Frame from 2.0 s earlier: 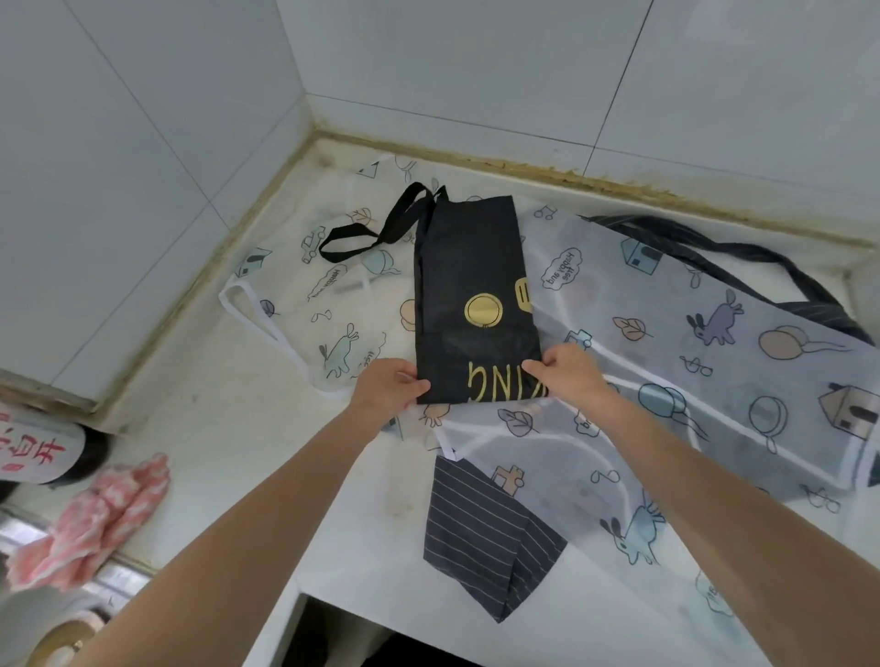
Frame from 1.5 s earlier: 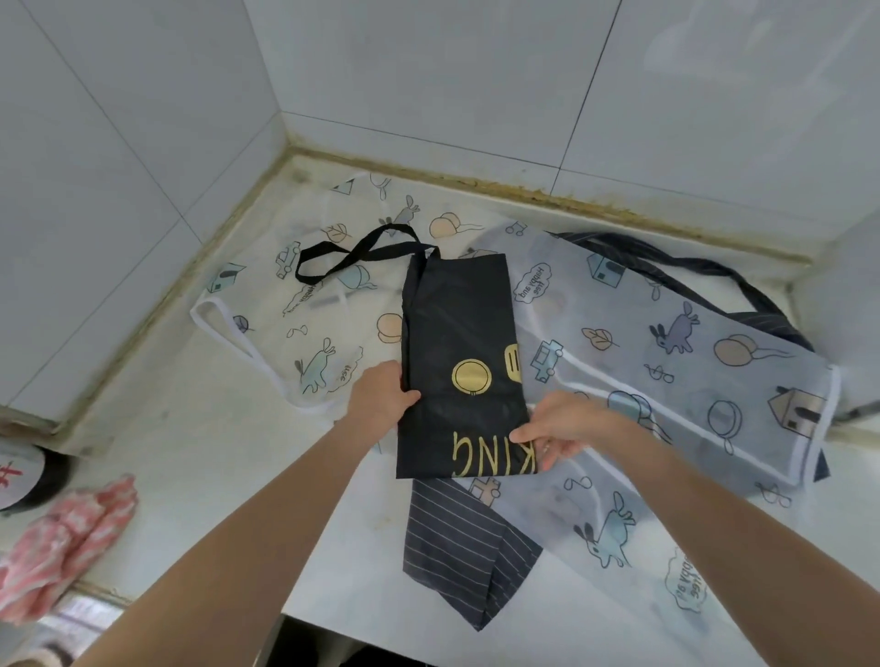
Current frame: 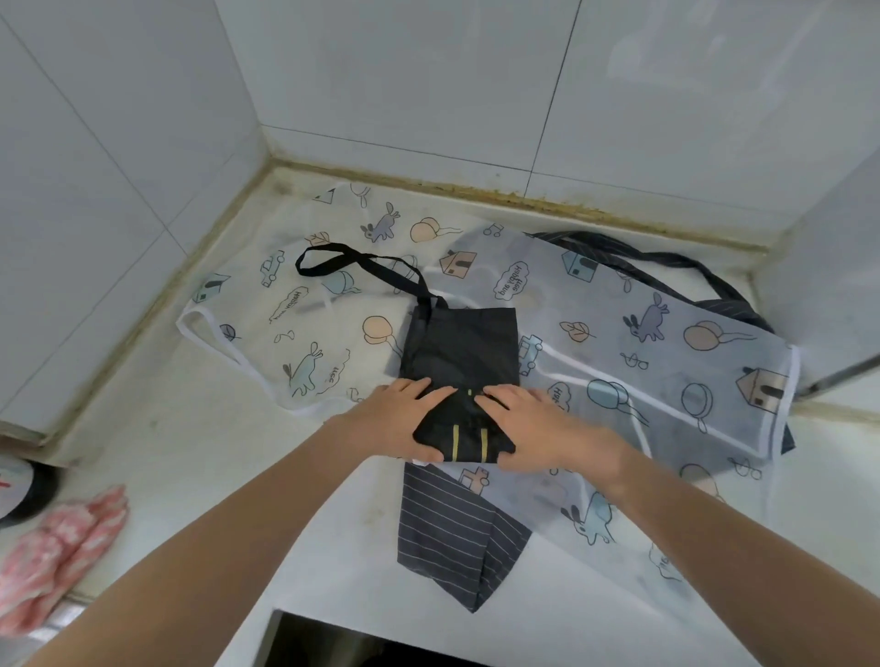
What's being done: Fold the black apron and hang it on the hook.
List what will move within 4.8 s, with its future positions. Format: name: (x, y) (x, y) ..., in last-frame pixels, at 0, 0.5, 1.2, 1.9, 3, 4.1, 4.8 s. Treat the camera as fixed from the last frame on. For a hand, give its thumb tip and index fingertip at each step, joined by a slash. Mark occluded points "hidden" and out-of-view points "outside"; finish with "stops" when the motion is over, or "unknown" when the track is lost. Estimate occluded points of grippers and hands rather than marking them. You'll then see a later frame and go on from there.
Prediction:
black apron with gold print: (465, 385) (461, 363) (457, 365) (450, 399) (643, 225) (653, 44) outside
left hand: (444, 452)/(454, 380) (412, 388)/(396, 409) (410, 355)/(388, 352) (429, 347)/(441, 331) (646, 26)/(659, 131) outside outside
right hand: (495, 452)/(473, 388) (506, 410)/(495, 382) (503, 368)/(506, 377) (466, 405)/(459, 356) (667, 181)/(634, 160) (640, 240)/(646, 244) outside

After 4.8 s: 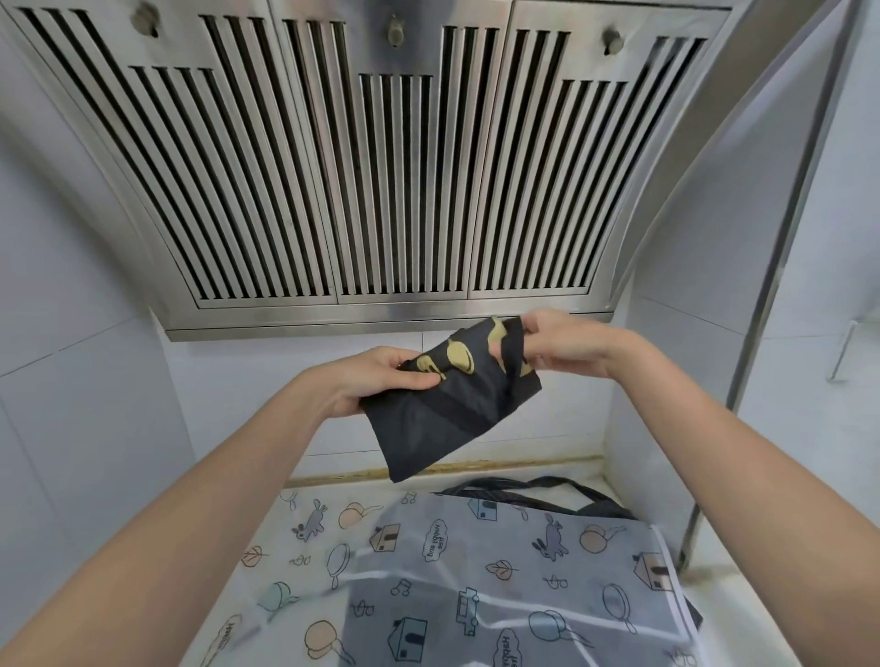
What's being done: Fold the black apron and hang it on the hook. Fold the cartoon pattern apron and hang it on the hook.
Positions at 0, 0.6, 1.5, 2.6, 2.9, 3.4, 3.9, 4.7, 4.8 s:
black apron with gold print: (448, 399) (459, 456) (648, 476) outside outside outside outside outside hidden
left hand: (443, 382)/(449, 381) (454, 444)/(459, 445) (663, 454)/(646, 453) outside outside outside outside (659, 455)/(642, 425) (568, 549)/(568, 535)
right hand: (485, 351)/(481, 355) (481, 388)/(488, 394) (659, 383)/(649, 398) outside outside outside outside (712, 455)/(664, 420) (644, 544)/(608, 513)

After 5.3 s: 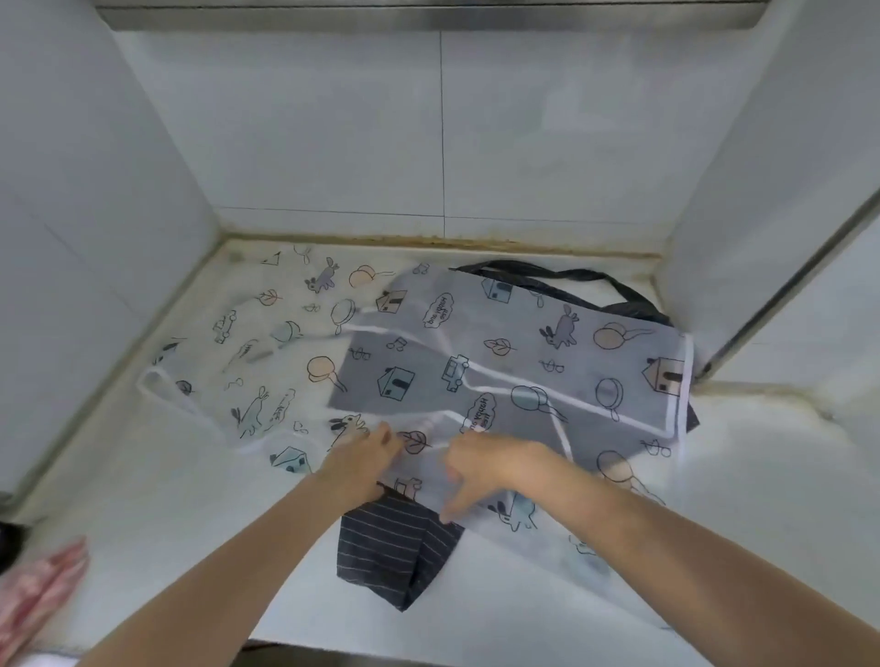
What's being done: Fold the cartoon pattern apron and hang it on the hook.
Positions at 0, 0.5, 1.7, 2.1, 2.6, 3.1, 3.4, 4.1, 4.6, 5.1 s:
translucent cartoon pattern apron: (433, 385) (413, 341) (364, 356) (398, 306) (379, 426) (195, 131) (237, 174) outside (412, 282) (395, 386)
left hand: (379, 483)/(395, 443) (361, 396)/(365, 385) (245, 299)/(247, 312) (246, 299)/(244, 273) (242, 473)/(239, 460) outside outside unknown
right hand: (440, 520)/(468, 488) (522, 324)/(512, 334) (476, 306)/(470, 307) (557, 47)/(534, 65) (561, 435)/(561, 412) outside outside unknown

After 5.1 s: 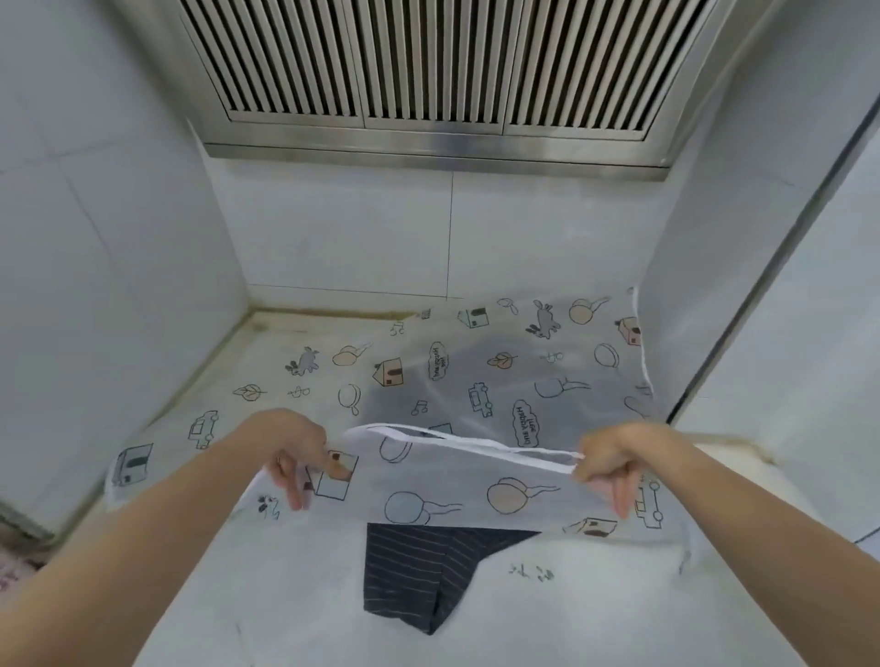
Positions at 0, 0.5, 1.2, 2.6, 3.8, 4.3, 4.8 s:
translucent cartoon pattern apron: (426, 419) (425, 398) (420, 403) (448, 420) (453, 423) (416, 430) (402, 433)
left hand: (354, 475)/(315, 474) (392, 423)/(388, 386) (398, 480)/(411, 444) (501, 481)/(498, 458) (504, 506)/(495, 463) (351, 499)/(343, 467) (261, 506)/(248, 504)
right hand: (583, 477)/(599, 482) (544, 416)/(536, 409) (555, 423)/(545, 421) (652, 403)/(668, 428) (584, 495)/(573, 458) (494, 501)/(475, 457) (362, 511)/(359, 452)

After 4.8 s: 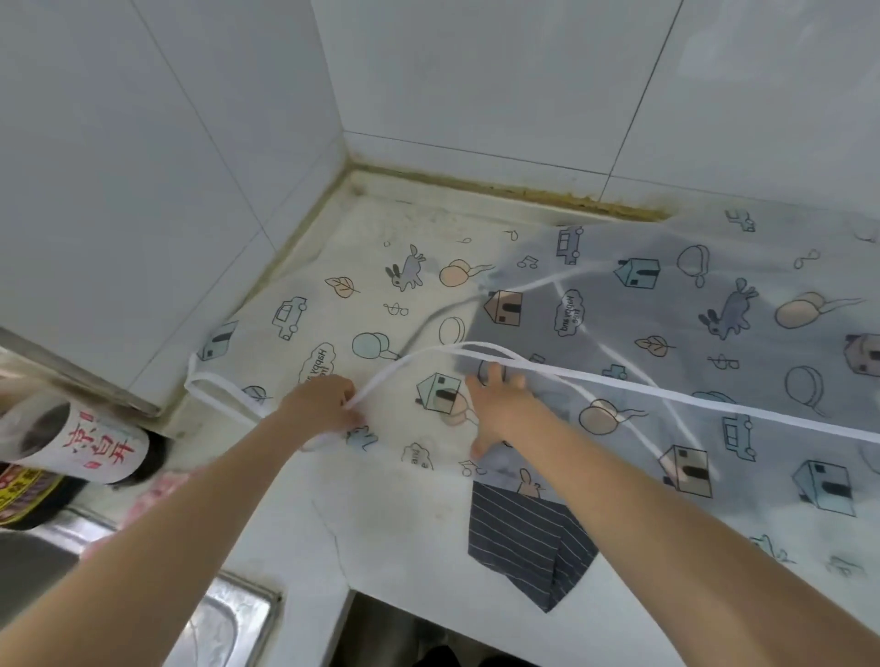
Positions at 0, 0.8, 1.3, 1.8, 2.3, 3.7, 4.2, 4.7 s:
translucent cartoon pattern apron: (529, 364) (540, 380) (557, 356) (553, 377) (559, 355) (591, 413) (635, 369) (596, 393)
left hand: (359, 415)/(346, 410) (444, 383)/(454, 372) (485, 357)/(489, 352) (470, 357)/(477, 352) (524, 228)/(535, 229) (610, 360)/(624, 357) (629, 184)/(620, 163) (558, 296)/(565, 278)
right hand: (472, 450)/(471, 375) (489, 462)/(503, 399) (518, 385)/(506, 358) (655, 392)/(648, 397) (629, 282)/(645, 279) (756, 404)/(733, 413) (835, 185)/(825, 192) (795, 345)/(788, 331)

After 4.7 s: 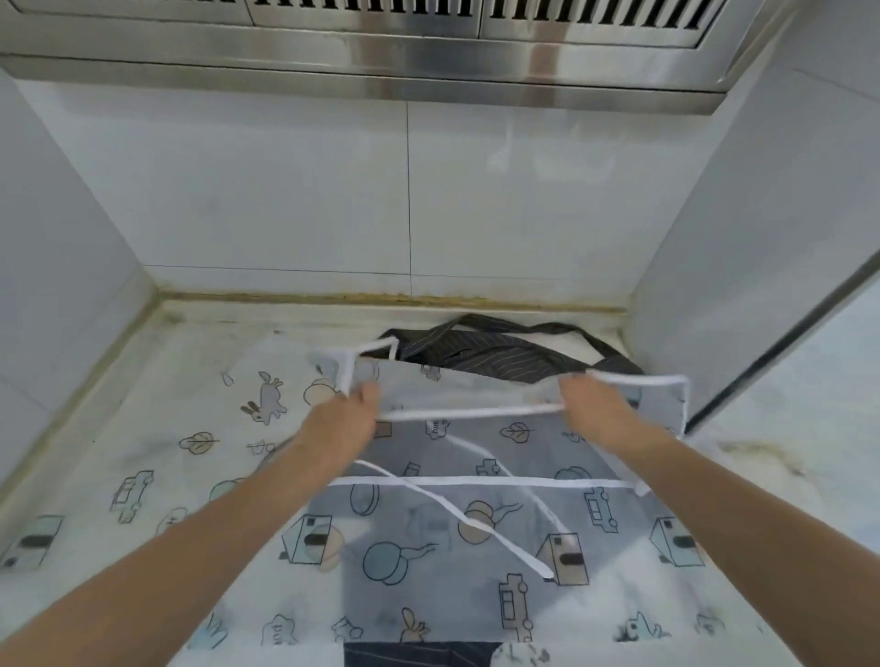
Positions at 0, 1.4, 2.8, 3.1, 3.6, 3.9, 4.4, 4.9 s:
translucent cartoon pattern apron: (419, 488) (394, 474) (438, 543) (458, 540) (476, 525) (448, 525) (382, 525) (346, 527)
left hand: (362, 405)/(369, 384) (528, 448)/(573, 429) (530, 446)/(537, 417) (542, 446)/(538, 424) (527, 422)/(524, 431) (517, 458)/(537, 423) (361, 439)/(360, 433) (237, 440)/(230, 432)
right hand: (568, 400)/(563, 387) (539, 325)/(534, 341) (621, 436)/(616, 423) (665, 451)/(664, 452) (665, 433)/(679, 421) (576, 526)/(580, 452) (429, 509)/(430, 442) (423, 509)/(423, 436)

